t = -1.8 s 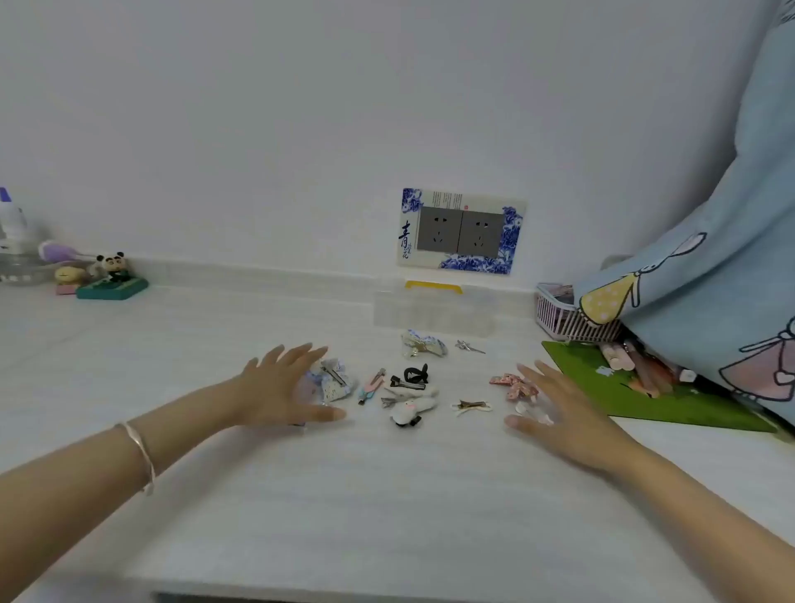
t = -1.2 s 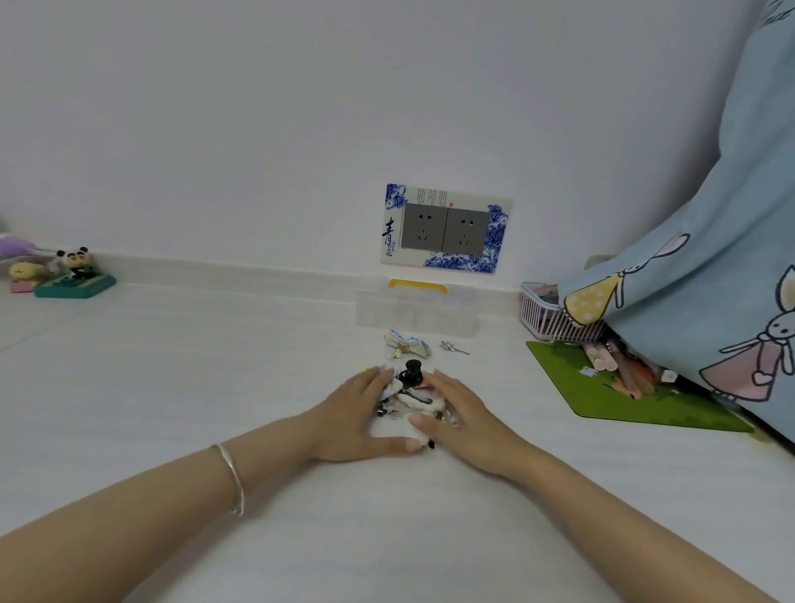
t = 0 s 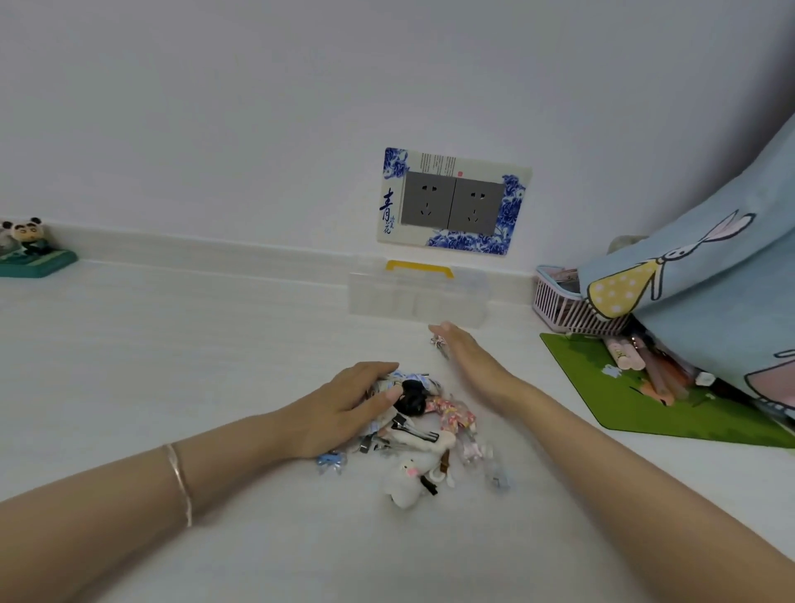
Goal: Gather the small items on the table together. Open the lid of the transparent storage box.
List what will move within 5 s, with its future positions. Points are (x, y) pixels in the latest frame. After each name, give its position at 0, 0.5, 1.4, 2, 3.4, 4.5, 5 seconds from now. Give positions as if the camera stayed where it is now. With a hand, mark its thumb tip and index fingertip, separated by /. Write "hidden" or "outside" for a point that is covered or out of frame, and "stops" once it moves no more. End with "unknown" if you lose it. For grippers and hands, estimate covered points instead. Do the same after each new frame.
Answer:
transparent storage box with yellow handle: (417, 293) (417, 293) (414, 301) (400, 333) (388, 330) (393, 350) (398, 367)
blue and cream fabric bow clip: (407, 380) (421, 397) stops
black claw clip: (412, 398) (409, 416) (410, 424) stops
cream wavy clip with black clasp: (419, 435) (418, 451) (422, 464) stops
pink floral bow clip: (451, 414) (449, 430) (457, 438) stops
pink star clip: (473, 453) (478, 469) (482, 479) stops
small blue clip with clear ornament: (330, 461) (335, 464) (326, 477) stops
left hand: (394, 388)/(401, 361) (399, 396)/(407, 365) (368, 285)/(341, 289) (363, 359)/(335, 288) (346, 297)/(336, 268) (351, 273)/(342, 302) (364, 322)/(366, 316)
right hand: (444, 319)/(431, 321) (438, 380)/(407, 388) (455, 308)/(482, 285) (446, 356)/(447, 313) (378, 302)/(378, 266) (422, 366)/(401, 326) (440, 381)/(445, 381)

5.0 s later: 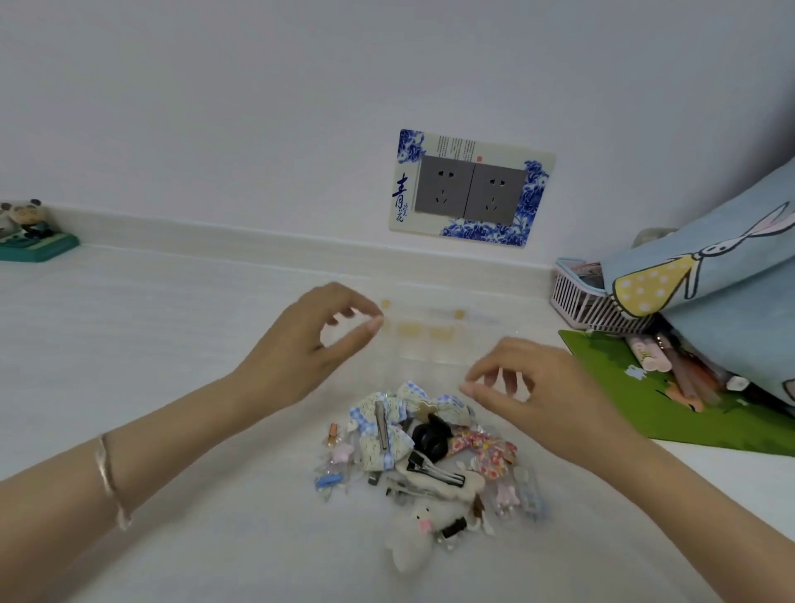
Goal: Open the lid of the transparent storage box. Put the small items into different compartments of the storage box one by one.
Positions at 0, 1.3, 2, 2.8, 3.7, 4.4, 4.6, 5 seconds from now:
blue and cream fabric bow clip: (434, 404) (348, 334) stops
blue and cream fabric bow clip: (380, 429) (380, 429) (377, 436) (351, 334) hidden hidden hidden hidden
black claw clip: (431, 438) (431, 438) (431, 438) (431, 438) (431, 438) (377, 333) (374, 345) (370, 361)
left hand: (379, 320)/(381, 312) (317, 323)/(333, 310) (320, 343)/(344, 331) (289, 311)/(321, 307) (363, 382)/(372, 368) (326, 330)/(351, 326) (299, 318)/(331, 312) (316, 328)/(356, 327)
right hand: (461, 386)/(464, 384) (335, 308)/(349, 307) (376, 452)/(357, 413) (338, 313)/(352, 303) (420, 415)/(420, 405) (379, 315)/(381, 319) (369, 331)/(374, 336) (382, 329)/(371, 352)

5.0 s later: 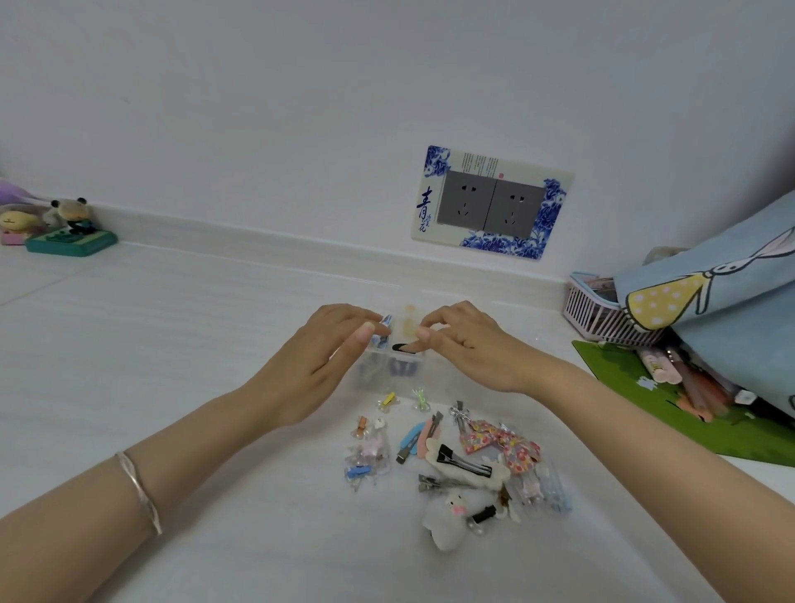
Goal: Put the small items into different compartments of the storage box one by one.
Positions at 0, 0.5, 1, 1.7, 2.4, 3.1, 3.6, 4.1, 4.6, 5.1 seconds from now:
cream wavy clip with black clasp: (467, 465) (455, 461) (456, 331) (403, 336) (407, 340) (407, 340) hidden hidden hidden hidden
white plush bunny clip: (448, 520) (448, 520) (448, 520) (448, 520) (448, 520) (449, 400) (402, 321) (405, 347) (412, 346) (412, 346)
left hand: (365, 325)/(394, 327) (383, 344)/(418, 357) (367, 334)/(397, 336) (366, 337)/(395, 335) (394, 361)/(411, 365) (376, 339)/(404, 338) (370, 325)/(386, 336) (365, 336)/(398, 336) (377, 347)/(398, 338) (429, 456)/(414, 426)
right hand: (417, 330)/(403, 351) (435, 467)/(428, 438) (447, 306)/(449, 294) (399, 325)/(407, 330) (448, 501)/(428, 465) (435, 419)/(438, 375) (407, 293)/(420, 294) (400, 330)/(405, 330) (424, 324)/(406, 321) (435, 435)/(420, 414)

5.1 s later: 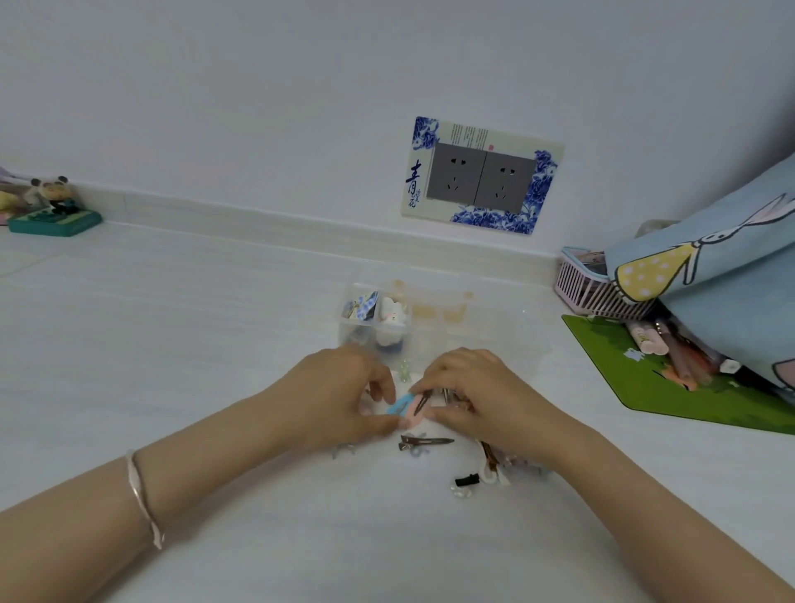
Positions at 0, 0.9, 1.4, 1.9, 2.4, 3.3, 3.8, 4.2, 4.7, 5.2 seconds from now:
pink oval hair clip: (417, 407) (427, 334) hidden hidden hidden hidden hidden hidden hidden hidden
light blue oval hair clip: (399, 405) (414, 401) (426, 369) (446, 291) (424, 330) (421, 355) stops
silver alligator clip with ornament: (446, 385) (446, 385) (446, 385) (446, 385) (446, 385) (431, 411) (435, 355) (427, 329) hidden hidden
silver alligator clip with ornament: (422, 441) (422, 441) (422, 441) (422, 441) (422, 441) (422, 441) (422, 441) (422, 441) (430, 442) (420, 397)
left hand: (412, 422)/(399, 395) (399, 403)/(389, 406) (406, 374)/(401, 376) (404, 332)/(406, 309) (398, 337)/(408, 323) (399, 343)/(410, 321) (386, 332)/(402, 326) (385, 330)/(400, 326) (420, 440)/(418, 411) (413, 402)/(418, 401)
right hand: (420, 403)/(405, 384) (418, 316)/(418, 321) (452, 302)/(436, 310) (462, 277)/(457, 274) (420, 311)/(417, 316) (421, 418)/(410, 389) (428, 340)/(430, 322) (419, 316)/(425, 322) (437, 340)/(436, 333) (432, 399)/(423, 394)

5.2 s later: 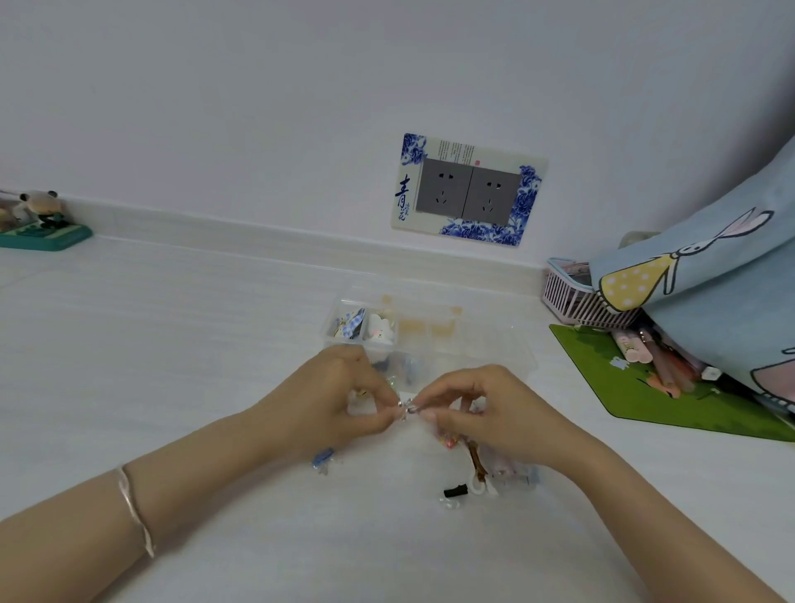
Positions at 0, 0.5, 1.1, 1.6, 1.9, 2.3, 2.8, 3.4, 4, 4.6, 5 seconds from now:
silver alligator clip with ornament: (409, 408) (422, 306) (422, 343) stops
pink floral bow clip: (468, 419) (468, 419) (468, 419) (476, 424) (477, 424) (489, 416) (477, 378) (458, 325) (444, 345) stops
left hand: (401, 413)/(406, 412) (375, 330)/(388, 317) (378, 344)/(391, 334) (395, 363)/(410, 346) (394, 362)/(409, 345) (394, 360)/(409, 345) (425, 356)/(435, 334) (406, 318)/(417, 314) (401, 327)/(415, 322) stops
right hand: (421, 410)/(412, 405) (437, 285)/(435, 289) (451, 332)/(445, 332) (474, 424)/(467, 409) (480, 424)/(471, 411) (489, 413)/(488, 407) (477, 374)/(484, 329) (461, 308)/(459, 292) (452, 307)/(435, 341) (447, 321)/(453, 317) (447, 319)/(453, 301)

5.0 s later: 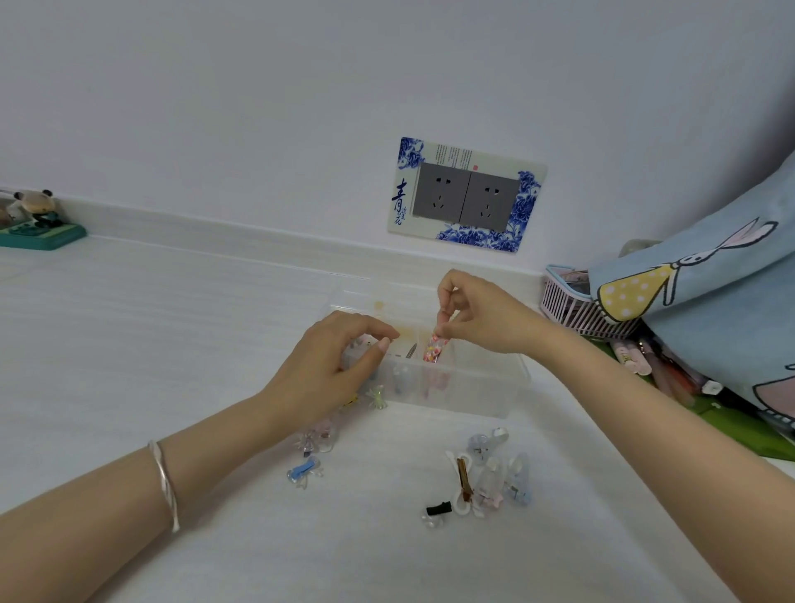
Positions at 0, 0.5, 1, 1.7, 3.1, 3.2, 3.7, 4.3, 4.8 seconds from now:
white loop bow clip with gold clasp: (463, 481) (463, 481) (461, 477) (418, 329) (400, 360) (400, 360) (400, 360) hidden hidden
pink star clip: (489, 492) (489, 492) (489, 492) (489, 492) (489, 492) (474, 481) (450, 427) (404, 343) (402, 350)
left hand: (385, 339)/(400, 335) (389, 348)/(404, 345) (414, 375)/(431, 374) (357, 323)/(375, 322) (397, 445)/(399, 434) (404, 445)/(408, 439) (378, 343)/(395, 347) (365, 340)/(381, 338) (395, 385)/(415, 378)
right hand: (438, 327)/(444, 309) (461, 433)/(449, 411) (452, 499)/(436, 455) (422, 316)/(419, 319) (461, 486)/(446, 454) (471, 497)/(452, 462) (451, 421)/(450, 401) (395, 328)/(395, 333) (486, 434)/(474, 424)

